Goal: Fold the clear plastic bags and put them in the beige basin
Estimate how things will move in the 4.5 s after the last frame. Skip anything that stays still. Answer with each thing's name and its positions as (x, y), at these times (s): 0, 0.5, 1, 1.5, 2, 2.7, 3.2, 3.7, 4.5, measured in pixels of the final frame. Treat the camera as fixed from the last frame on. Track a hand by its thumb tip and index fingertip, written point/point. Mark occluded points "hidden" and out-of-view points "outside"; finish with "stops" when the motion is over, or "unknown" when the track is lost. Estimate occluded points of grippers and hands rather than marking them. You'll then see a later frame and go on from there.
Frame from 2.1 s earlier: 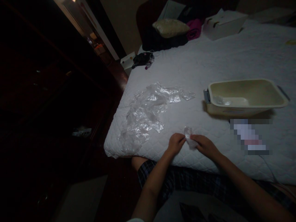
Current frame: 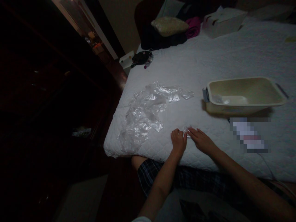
small folded clear plastic bag: (187, 131) (188, 131) (190, 132) (195, 138) (198, 137) (208, 134) (232, 102) (218, 100) (211, 100)
left hand: (185, 134)/(183, 134) (188, 139)/(189, 134) (188, 141)/(188, 133) (195, 139)/(196, 139) (195, 138)/(197, 138) (210, 138)/(205, 139) (187, 126)/(185, 122) stops
right hand: (196, 138)/(186, 133) (194, 140)/(188, 135) (193, 137)/(189, 136) (197, 131)/(194, 131) (199, 132)/(198, 131) (212, 130)/(209, 130) (236, 96)/(237, 97) (218, 97)/(219, 96) (214, 107)/(209, 106)

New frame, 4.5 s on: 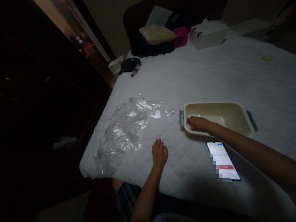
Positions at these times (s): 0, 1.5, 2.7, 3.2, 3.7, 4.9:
crinkled clear plastic bag: hidden hidden (123, 139) (153, 147) (159, 153) (167, 165)
left hand: (164, 147)/(164, 142) (165, 147)/(164, 142) (124, 137)/(126, 136) (144, 144)/(148, 143) (155, 151)/(156, 149) (153, 166)/(155, 163)

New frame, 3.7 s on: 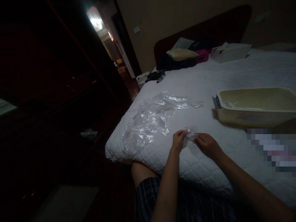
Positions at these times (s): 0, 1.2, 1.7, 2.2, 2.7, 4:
crinkled clear plastic bag: (190, 135) (205, 136) (190, 142) (190, 141) (203, 151) (194, 137)
left hand: (186, 130)/(186, 131) (189, 137)/(189, 140) (180, 141)/(178, 140) (176, 143)/(170, 138) (193, 155)/(194, 145) (185, 145)/(185, 146)
right hand: (197, 140)/(193, 137) (210, 121)/(211, 121) (202, 158)/(197, 146) (203, 156)/(197, 151) (207, 138)/(207, 143) (195, 118)/(197, 120)

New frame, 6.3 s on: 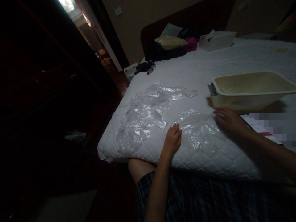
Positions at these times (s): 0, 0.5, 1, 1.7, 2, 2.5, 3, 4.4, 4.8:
crinkled clear plastic bag: (199, 129) (199, 126) (197, 126) (195, 125) stops
left hand: (180, 136)/(183, 131) (181, 138)/(184, 131) (182, 135)/(182, 128) (182, 142)/(186, 135) (184, 143)/(187, 139) (185, 143)/(187, 140) (183, 142)/(185, 139) (189, 146)/(192, 141) (190, 145)/(192, 141)
right hand: (214, 116)/(212, 114) (194, 151)/(184, 150) (193, 151)/(186, 152) (193, 132)/(193, 130) (194, 130)/(192, 129) (192, 134)/(189, 134) (202, 134)/(197, 131) (196, 136)/(193, 131) (195, 136)/(194, 135)

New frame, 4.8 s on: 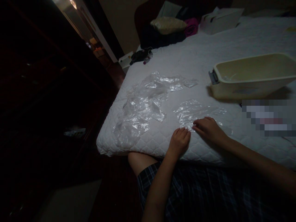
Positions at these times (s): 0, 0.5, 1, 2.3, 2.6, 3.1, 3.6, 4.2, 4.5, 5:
left hand: (189, 137)/(191, 132) (188, 137)/(191, 134) (188, 137)/(191, 133) (198, 141)/(200, 134) (197, 142)/(199, 133) (196, 140)/(196, 134) (196, 141)/(197, 134) (197, 142)/(197, 133) (197, 141)/(197, 133) (196, 140)/(196, 131)
right hand: (194, 127)/(193, 126) (193, 126)/(191, 127) (186, 123)/(186, 127) (215, 135)/(204, 133) (211, 135)/(203, 133) (204, 130)/(202, 126) (200, 126)/(203, 126) (196, 128)/(193, 128) (197, 121)/(194, 121) (216, 127)/(211, 125)

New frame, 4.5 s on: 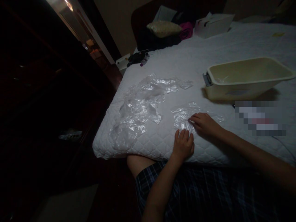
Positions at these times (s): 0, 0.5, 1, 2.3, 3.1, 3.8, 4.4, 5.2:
left hand: (193, 142)/(193, 134) (192, 141)/(192, 131) (200, 140)/(199, 132) (195, 142)/(196, 135) (195, 142)/(197, 134) (195, 142)/(198, 135) stops
right hand: (193, 122)/(189, 121) (211, 127)/(206, 126) (213, 129)/(207, 127) (202, 129)/(202, 125) (203, 127)/(199, 123) (204, 127)/(202, 126) (198, 126)/(196, 125) (192, 124)/(188, 124)

